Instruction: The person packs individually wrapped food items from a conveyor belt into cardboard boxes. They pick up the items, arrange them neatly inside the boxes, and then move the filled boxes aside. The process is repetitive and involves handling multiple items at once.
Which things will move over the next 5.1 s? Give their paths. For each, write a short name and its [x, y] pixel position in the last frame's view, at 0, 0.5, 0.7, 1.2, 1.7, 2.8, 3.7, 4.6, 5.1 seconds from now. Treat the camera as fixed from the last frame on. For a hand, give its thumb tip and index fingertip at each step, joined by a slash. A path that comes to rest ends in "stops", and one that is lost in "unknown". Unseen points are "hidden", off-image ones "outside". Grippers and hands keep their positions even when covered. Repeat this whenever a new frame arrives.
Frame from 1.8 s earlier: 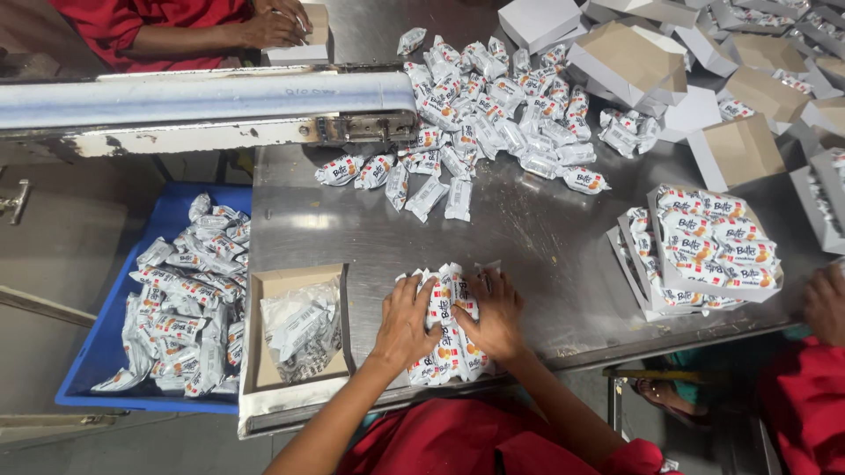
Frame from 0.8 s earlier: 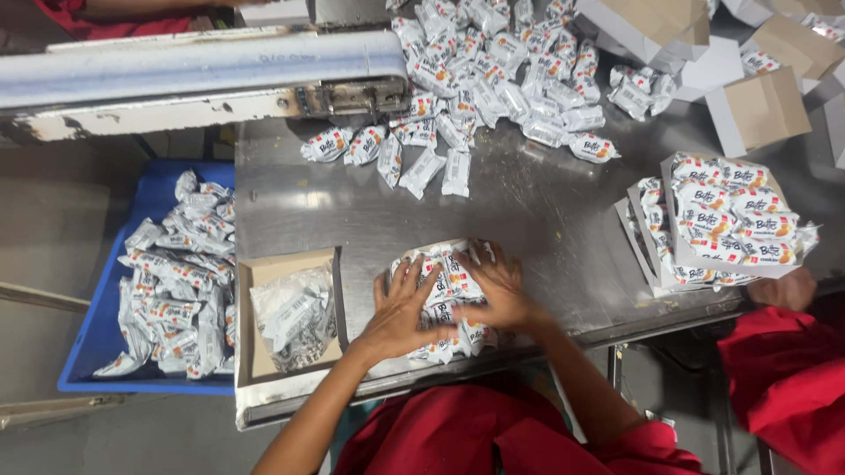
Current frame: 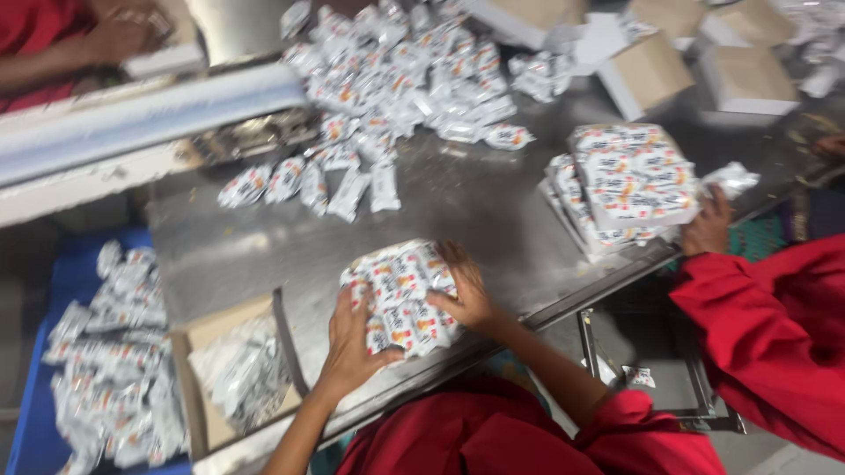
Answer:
shallow white cardboard box: [400, 301] [429, 295] [498, 239] [643, 181] [652, 173] stops
bunch of white cookie packets: [396, 274] [422, 262] [504, 205] [632, 154] [637, 147] stops
shallow white cardboard box: hidden hidden hidden hidden hidden hidden [509, 69] [403, 324] [403, 324]
white cookie packet: [384, 186] [384, 186] [384, 186] [384, 186] [384, 186] [384, 186] [384, 186] [384, 186] [397, 204]
left hand: [404, 357]/[364, 289] [368, 313]/[353, 275] [380, 297]/[374, 260] [379, 294]/[374, 281] [392, 265]/[368, 235] [386, 258]/[379, 243] [395, 260]/[370, 235] [361, 229]/[343, 210] [399, 230]/[380, 209]
right hand: [430, 300]/[438, 253] [492, 272]/[496, 260] [599, 241]/[579, 230] [685, 216]/[710, 215] [488, 165]/[495, 152] [532, 33]/[558, 1] [510, 61]/[526, 36] [452, 170]/[468, 139] [434, 201]/[433, 191]

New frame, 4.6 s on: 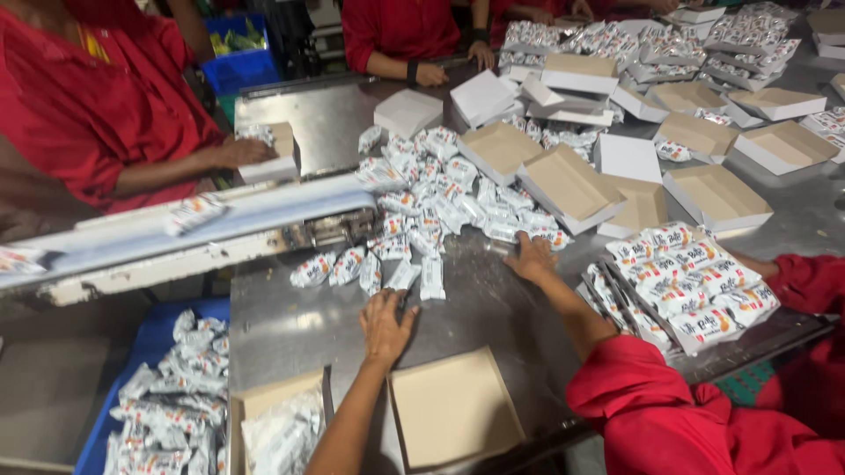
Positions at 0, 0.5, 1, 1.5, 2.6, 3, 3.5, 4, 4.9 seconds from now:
white cookie packet: [401, 277] [410, 287] [413, 308] [406, 369] [413, 418] [416, 438] [415, 443] [417, 436] hidden
bunch of white cookie packets: hidden [509, 264] [481, 274] [505, 298] [462, 417] [456, 426] [446, 437] [452, 429] [446, 427]
white cookie packet: [432, 277] [450, 290] [449, 320] stops
left hand: [417, 310]/[402, 291] [452, 313]/[435, 292] [424, 324]/[412, 308] [400, 370]/[375, 344] [472, 442]/[443, 391] [436, 452]/[413, 416] [422, 459]/[404, 407] [462, 465]/[431, 416] [458, 464]/[420, 416]
right hand: [503, 261]/[518, 234] [485, 289]/[484, 280] [453, 294]/[468, 270] [497, 317]/[511, 310] [462, 402]/[462, 393] [448, 453]/[450, 421] [441, 434]/[451, 412] [476, 436]/[464, 397] [467, 428]/[469, 386]

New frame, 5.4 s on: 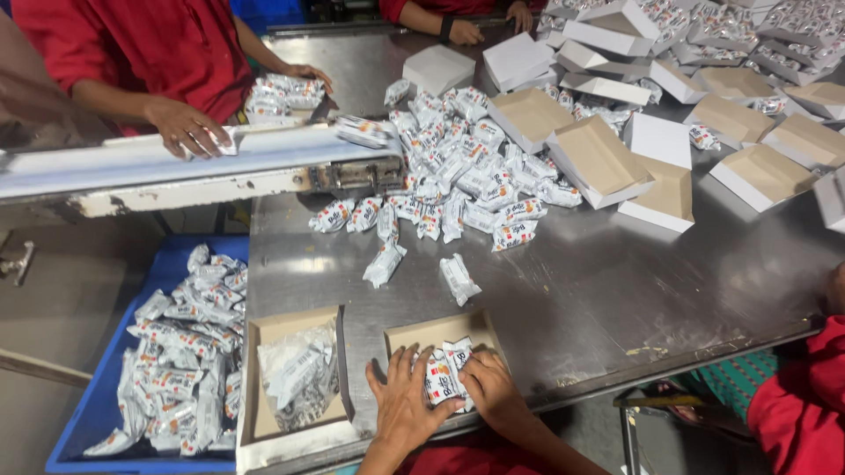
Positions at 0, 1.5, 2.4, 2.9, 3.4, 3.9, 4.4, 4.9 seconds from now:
shallow white cardboard box: [446, 363] [432, 357] [420, 348] [424, 349] [423, 346] [437, 363] [435, 360] [441, 370]
bunch of white cookie packets: [446, 372] [443, 359] [437, 360] [441, 355] [438, 356] [447, 369] [445, 368] [432, 392]
white cookie packet: [458, 278] [483, 268] [462, 336] [473, 322] [462, 341] [481, 367] stops
white cookie packet: hidden hidden hidden hidden hidden hidden [507, 208] [553, 285]
left hand: [463, 402]/[428, 346] [459, 377]/[430, 340] [453, 374]/[425, 336] [453, 373]/[422, 338] [452, 376]/[424, 338] [458, 394]/[437, 350] [460, 386]/[434, 341] [389, 264]/[354, 246]
right hand: [463, 375]/[464, 374] [482, 281]/[496, 263] [465, 355]/[478, 327] [481, 328]/[479, 312] [461, 349]/[470, 331] [496, 279]/[509, 263] [459, 241]/[469, 218] [530, 333]/[543, 305]

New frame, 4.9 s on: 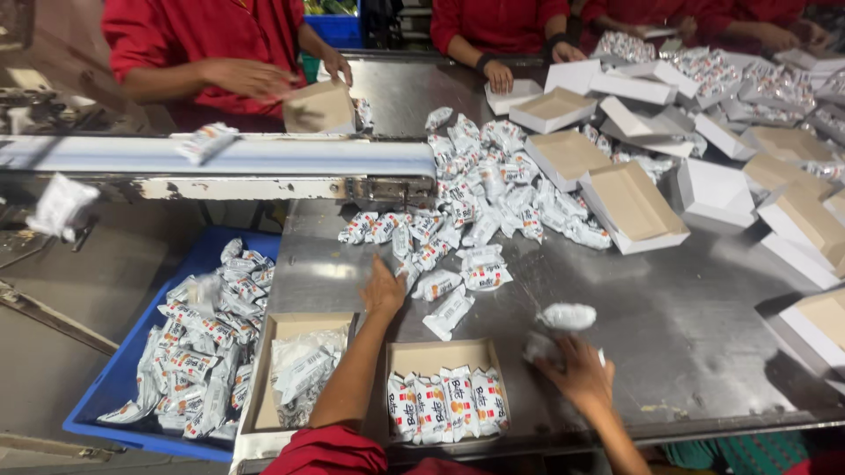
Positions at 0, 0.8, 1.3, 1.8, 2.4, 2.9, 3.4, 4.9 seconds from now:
white cookie packet: [407, 274] [409, 331] [401, 346] [394, 334] [393, 343] [394, 337] [393, 339] [391, 344]
white cookie packet: [544, 350] [509, 316] [433, 331] [428, 333] [426, 338] [418, 330] [417, 331] [410, 336]
white cookie packet: [597, 359] [579, 383] stops
left hand: [407, 274]/[376, 253] [429, 337]/[402, 303] [414, 343]/[397, 325] [414, 335]/[392, 328] [402, 337]/[398, 325] [409, 344]/[392, 323] [405, 345]/[390, 325] [398, 347]/[384, 332]
right hand: [539, 362]/[555, 336] [503, 326]/[516, 309] [428, 334]/[440, 312] [426, 342]/[439, 319] [423, 343]/[433, 320] [420, 335]/[428, 314] [417, 341]/[430, 308] [408, 344]/[410, 324]

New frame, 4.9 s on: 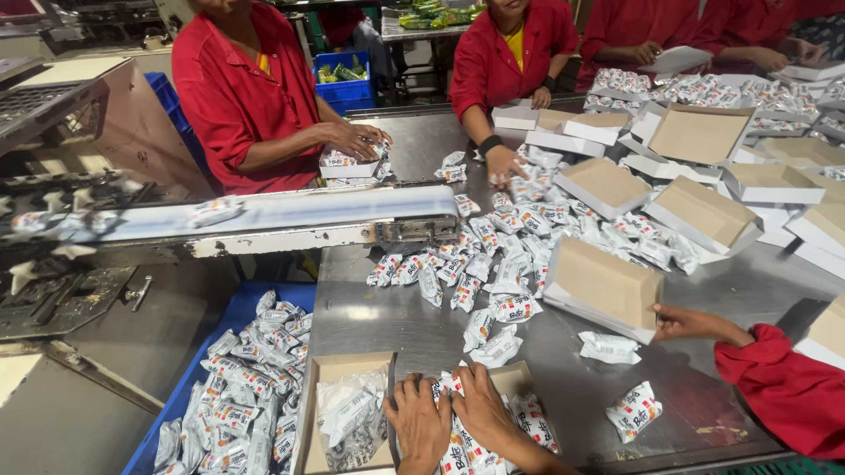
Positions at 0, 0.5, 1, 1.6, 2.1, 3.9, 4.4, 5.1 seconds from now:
shallow white cardboard box: [488, 422] [488, 422] [488, 422] [488, 422] [480, 438] [471, 420] [473, 426] [470, 434]
white cookie packet: [438, 392] [438, 390] [446, 397] [437, 402] [428, 406] hidden hidden hidden
white cookie packet: [456, 383] [452, 382] [466, 397] [474, 416] [455, 399] hidden hidden hidden
white cookie packet: [634, 410] [634, 410] [634, 410] [634, 410] [634, 410] hidden hidden [501, 374]
left hand: [444, 395]/[429, 381] [444, 395]/[431, 381] [444, 398]/[434, 385] [493, 440]/[459, 386] [500, 474]/[472, 403] [510, 434]/[491, 384] [513, 441]/[493, 388] [503, 445]/[485, 396]
right hand: [454, 392]/[454, 371] [452, 391]/[455, 374] [467, 410]/[461, 374] [479, 383]/[473, 363] [496, 351]/[499, 322] unknown

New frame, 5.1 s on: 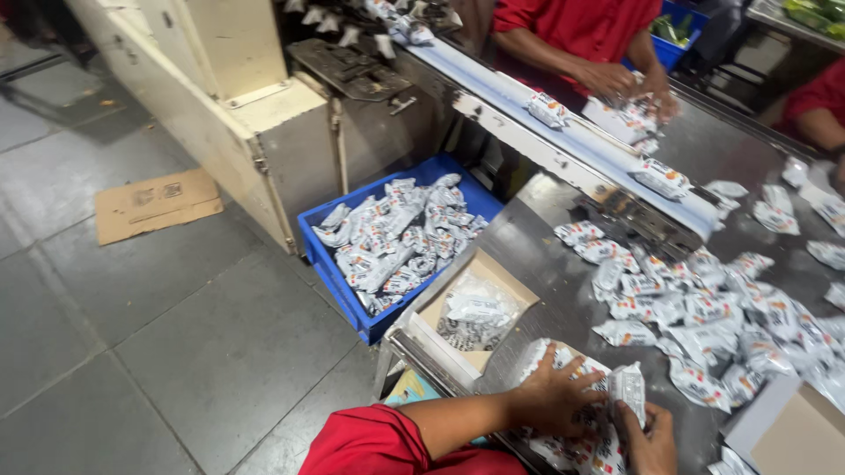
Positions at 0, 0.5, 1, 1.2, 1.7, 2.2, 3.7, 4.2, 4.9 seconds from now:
shallow white cardboard box: [576, 409] [581, 420] [590, 414] [591, 411] [583, 414] [591, 420] outside outside outside
shallow white cardboard box: hidden hidden hidden hidden hidden hidden [600, 420] [567, 349] [567, 424]
left hand: [592, 442]/[605, 396] [604, 443]/[601, 394] [611, 441]/[608, 394] [612, 439]/[611, 391] [609, 442]/[618, 392] [616, 447]/[613, 387] [554, 382]/[564, 389] [568, 387]/[587, 394] [545, 392]/[515, 349]
right hand: [620, 404]/[644, 402] [643, 413]/[660, 396] [634, 397]/[654, 387] [632, 393]/[651, 390] [617, 393]/[633, 387] [625, 397]/[649, 390] outside outside [752, 462]/[797, 468]

